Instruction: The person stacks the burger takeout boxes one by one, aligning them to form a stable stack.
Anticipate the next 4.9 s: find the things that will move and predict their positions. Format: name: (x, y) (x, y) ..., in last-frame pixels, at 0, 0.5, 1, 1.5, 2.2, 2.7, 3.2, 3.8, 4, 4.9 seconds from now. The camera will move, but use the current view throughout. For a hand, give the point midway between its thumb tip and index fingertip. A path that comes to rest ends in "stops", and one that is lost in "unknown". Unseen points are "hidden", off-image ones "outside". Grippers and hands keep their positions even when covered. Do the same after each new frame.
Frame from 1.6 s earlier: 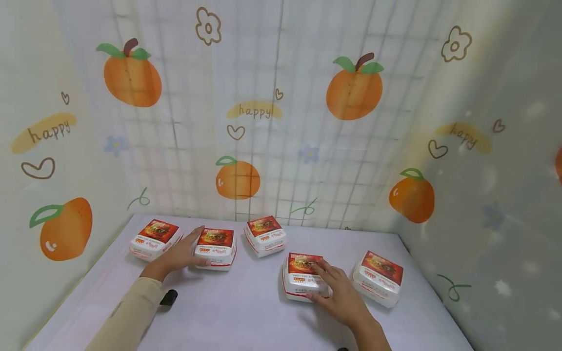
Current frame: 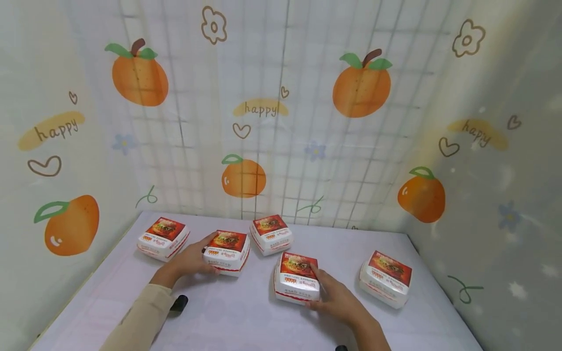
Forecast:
red and white burger box: (297, 278) (294, 279) (289, 279) (285, 280) (282, 283) (281, 291) stops
red and white burger box: (227, 253) (232, 250) (236, 245) (249, 252) (260, 254) (268, 256) (273, 259) (279, 259) (279, 261) (284, 261)
left hand: (240, 248) (243, 245) (249, 242) (261, 247) (271, 248) (278, 251) (283, 253) (280, 253) (281, 255) (285, 256)
right hand: (324, 278) (322, 276) (319, 276) (314, 276) (310, 275) (313, 265) (310, 261) (316, 261) (318, 262) (321, 265)

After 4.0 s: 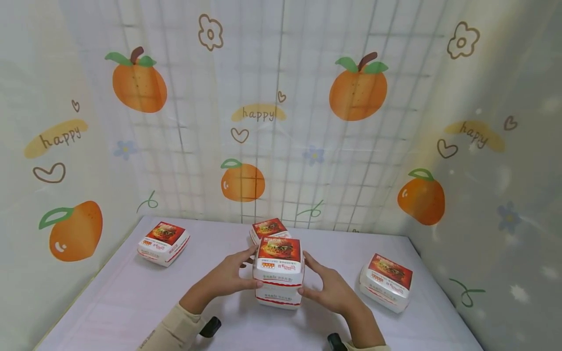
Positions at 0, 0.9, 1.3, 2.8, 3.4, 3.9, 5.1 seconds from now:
left hand: (280, 258) (284, 260) (282, 260) (280, 242) (278, 238) (276, 236) (278, 231)

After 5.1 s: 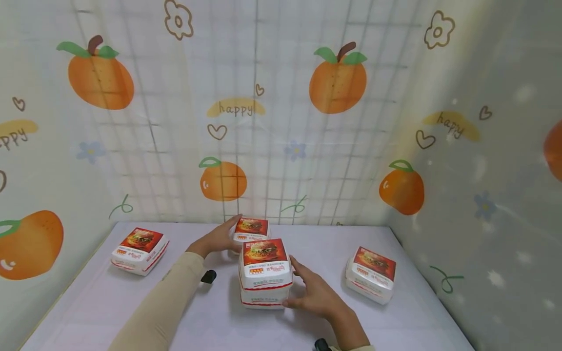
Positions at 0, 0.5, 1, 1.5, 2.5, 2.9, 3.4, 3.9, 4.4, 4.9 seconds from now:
red and white burger box: (251, 231) (252, 231) (252, 231) (239, 234) (235, 236) (235, 237) (233, 237) (231, 230) (230, 224) (230, 218)
left hand: (263, 229) (264, 229) (266, 229) (257, 229) (248, 233) (248, 233) (244, 233) (240, 228) (240, 223) (240, 215)
right hand: (303, 273) (301, 267) (294, 263) (295, 263) (302, 263) (303, 268) (303, 268) (301, 269) (300, 265) (299, 264)

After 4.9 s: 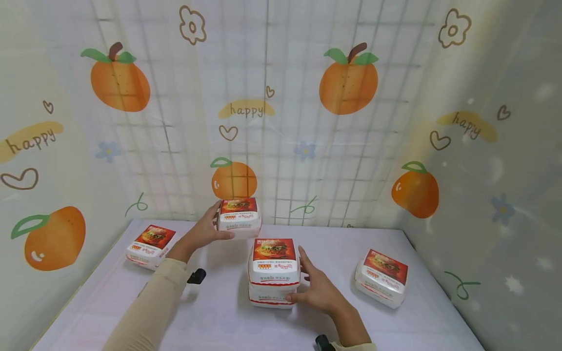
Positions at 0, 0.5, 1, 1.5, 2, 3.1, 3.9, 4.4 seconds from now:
red and white burger box: (240, 217) (245, 212) (255, 217) (265, 227) (273, 232) (277, 238) stops
left hand: (249, 214) (254, 210) (263, 213) (272, 222) (280, 226) (282, 232) stops
right hand: (307, 265) (309, 264) (309, 264) (312, 259) (315, 248) (315, 244) (319, 254) (316, 252)

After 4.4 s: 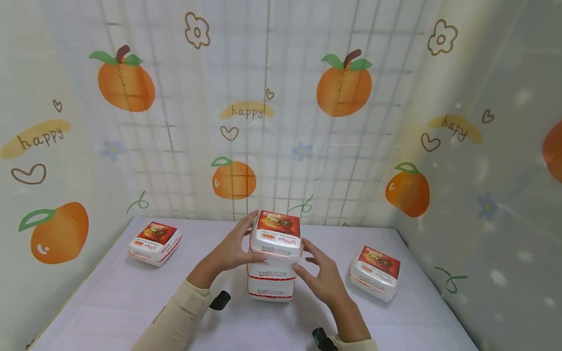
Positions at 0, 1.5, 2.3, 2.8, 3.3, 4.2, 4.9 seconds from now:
red and white burger box: (155, 243) (155, 243) (155, 243) (157, 241) (158, 242) (162, 240) (168, 243)
left hand: (282, 230) (274, 231) (226, 236) (186, 236) (173, 239) (173, 238) (180, 241)
right hand: (314, 247) (313, 244) (311, 237) (311, 236) stops

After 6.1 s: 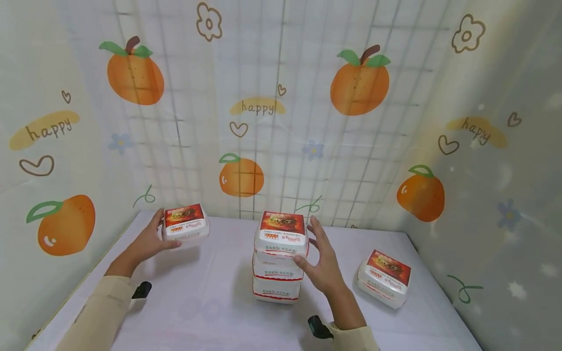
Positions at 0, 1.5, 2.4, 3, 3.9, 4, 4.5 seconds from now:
red and white burger box: (185, 224) (204, 198) (230, 195) (248, 197) (285, 206) stops
left hand: (195, 222) (216, 197) (238, 193) (258, 193) (289, 198) stops
right hand: (318, 232) (319, 230) (320, 231) (323, 225) (329, 214) stops

